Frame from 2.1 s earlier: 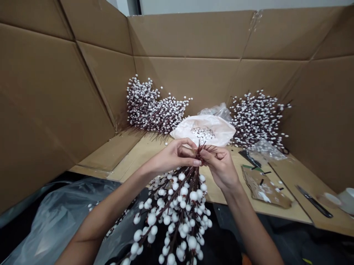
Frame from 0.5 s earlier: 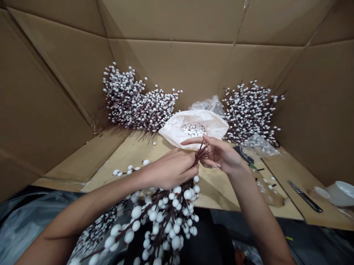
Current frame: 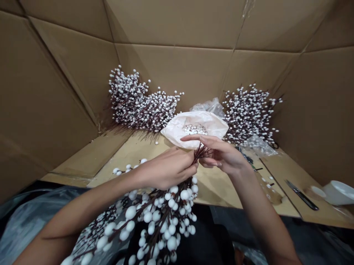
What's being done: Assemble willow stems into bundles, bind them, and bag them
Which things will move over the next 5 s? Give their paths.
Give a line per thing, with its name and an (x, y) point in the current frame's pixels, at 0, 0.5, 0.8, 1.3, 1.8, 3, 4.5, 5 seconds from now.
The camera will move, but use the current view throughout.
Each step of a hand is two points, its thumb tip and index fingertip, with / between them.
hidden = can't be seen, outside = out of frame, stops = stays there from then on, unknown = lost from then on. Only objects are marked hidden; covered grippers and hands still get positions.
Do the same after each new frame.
bundle of willow stems with white buds: (158, 213) (149, 224) (146, 229) (146, 228) (141, 219) (140, 223) (144, 218) (143, 218)
left hand: (197, 164)/(192, 172) (196, 168)/(194, 177) (196, 169)/(193, 179) (199, 166)/(191, 178) (193, 159)/(181, 169) (199, 168)/(193, 175) (200, 164)/(199, 179) (193, 159)/(191, 169)
right hand: (197, 139)/(182, 141) (193, 146)/(180, 140) (193, 150)/(182, 139) (191, 152)/(189, 142) (207, 136)/(184, 135) (197, 142)/(187, 141) (193, 152)/(192, 152) (196, 145)/(189, 144)

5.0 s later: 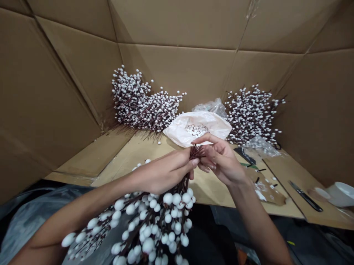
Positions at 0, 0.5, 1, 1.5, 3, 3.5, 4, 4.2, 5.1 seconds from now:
bundle of willow stems with white buds: (152, 217) (159, 212) (160, 211) (165, 213) (92, 157) (92, 152) (118, 154) (123, 163) (165, 225)
thin rubber band: hidden (196, 155) (192, 164) (191, 174) (198, 160) (199, 155) (193, 162) (193, 156) (193, 132)
left hand: (200, 159)/(197, 170) (193, 156)/(196, 158) (193, 160)/(189, 161) (188, 165)/(183, 166) (164, 160)/(179, 132) (172, 157)/(193, 128) (182, 160)/(197, 128) (192, 161)/(187, 107) (186, 175)/(200, 172)
right hand: (204, 145)/(196, 144) (195, 157)/(203, 154) (196, 186)/(195, 178) (214, 197)/(211, 179) unknown

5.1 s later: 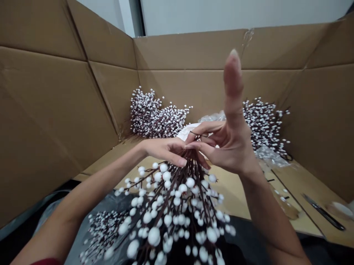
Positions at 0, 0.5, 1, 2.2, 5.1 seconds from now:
bundle of willow stems with white buds: (174, 202) (177, 208) (179, 213) hidden (189, 216)
thin rubber band: (195, 137) (192, 143) (185, 164) (194, 167) (199, 170)
left hand: (190, 169)/(203, 171) (199, 164)/(196, 175) (196, 177)/(203, 183) unknown
right hand: (191, 143)/(184, 113) (186, 153)/(197, 93) (195, 183)/(167, 174) (196, 181)/(220, 131) (221, 191)/(201, 147)

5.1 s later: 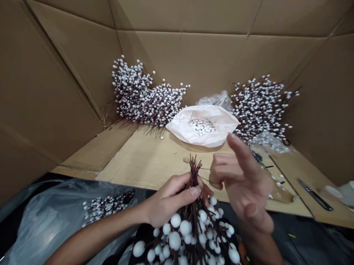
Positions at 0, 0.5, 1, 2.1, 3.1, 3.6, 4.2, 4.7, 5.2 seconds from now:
bundle of willow stems with white buds: (189, 225) (190, 228) (186, 228) (184, 225) (165, 228) outside outside (183, 251) (183, 241)
thin rubber band: (205, 174) (210, 167) (201, 179) (193, 160) hidden hidden hidden (190, 181) (194, 183)
left hand: (203, 187)/(210, 198) (207, 185)/(210, 196) (204, 191)/(207, 194) (207, 188)/(191, 141) (182, 172)/(174, 171) (166, 182)/(161, 188) (200, 196)/(203, 199) (198, 204)/(204, 205) (199, 201)/(208, 217)
right hand: (241, 211)/(206, 139) (245, 184)/(235, 122) (220, 223)/(209, 156) (184, 167)/(187, 157) (144, 159)/(176, 159) unknown

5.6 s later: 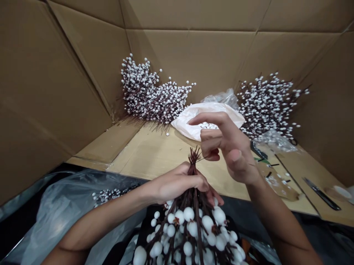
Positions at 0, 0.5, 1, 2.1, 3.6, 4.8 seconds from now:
bundle of willow stems with white buds: (189, 221) (187, 221) (189, 222) (176, 210) (177, 173) (193, 175)
thin rubber band: (204, 158) (197, 166) (198, 169) (204, 154) (208, 152) (226, 148)
left hand: (207, 190)/(215, 207) (205, 188)/(211, 201) (203, 192)/(213, 203) (194, 181)/(206, 193) (205, 155)/(197, 164) (224, 150)/(215, 156)
right hand: (231, 150)/(190, 123) (240, 180)/(196, 144) (224, 163)/(198, 152) unknown

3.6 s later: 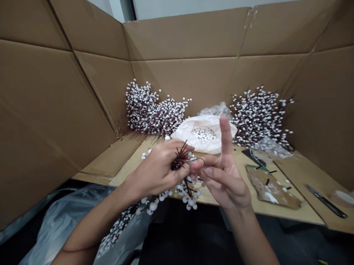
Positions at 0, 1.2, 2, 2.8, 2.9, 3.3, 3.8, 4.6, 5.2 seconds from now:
bundle of willow stems with white buds: (171, 180) (186, 182) (176, 167) (156, 164) (153, 168) (151, 174) (149, 176) (147, 172) (148, 171)
thin rubber band: (196, 160) (213, 156) (207, 156) (200, 175) (198, 179) (201, 194) (209, 192) (212, 192) (209, 190)
left hand: (194, 163)/(189, 172) (211, 159)/(206, 164) (194, 160)/(197, 160) (183, 175)/(182, 175) (180, 177)/(181, 177) (183, 191)/(182, 188) (189, 192)/(183, 188) (188, 190)/(183, 185) (186, 181)/(181, 181)
right hand: (203, 166)/(215, 119) (218, 152)/(235, 118) (254, 152)/(231, 124) (210, 175)/(212, 128) (207, 183)/(205, 130) (224, 211)/(200, 143) (223, 194)/(206, 151) (224, 196)/(217, 166) (227, 211)/(226, 173)

